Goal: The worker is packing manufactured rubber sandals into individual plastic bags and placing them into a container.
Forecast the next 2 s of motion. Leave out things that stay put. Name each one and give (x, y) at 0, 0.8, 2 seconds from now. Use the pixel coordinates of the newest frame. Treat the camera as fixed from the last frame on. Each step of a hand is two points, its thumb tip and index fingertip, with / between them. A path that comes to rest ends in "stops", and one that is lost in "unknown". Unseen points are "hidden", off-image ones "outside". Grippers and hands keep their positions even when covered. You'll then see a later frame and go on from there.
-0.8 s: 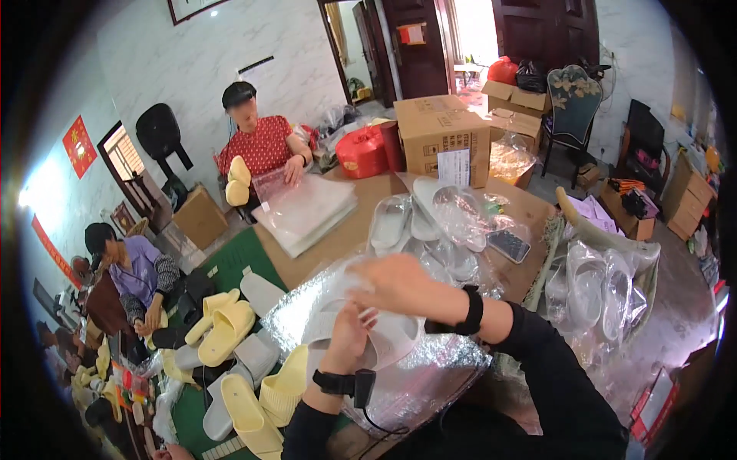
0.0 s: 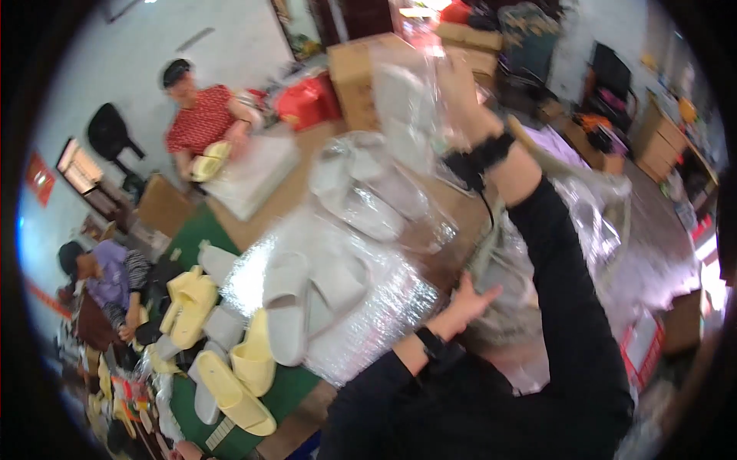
bagged pair of white sandals: (407, 109) (646, 185) (582, 246)
left hand: (500, 287)/(466, 275) (499, 298)/(475, 278) (491, 304)/(499, 311)
right hand: (438, 65)/(434, 53) (690, 168)/(682, 156) (576, 264)/(577, 257)

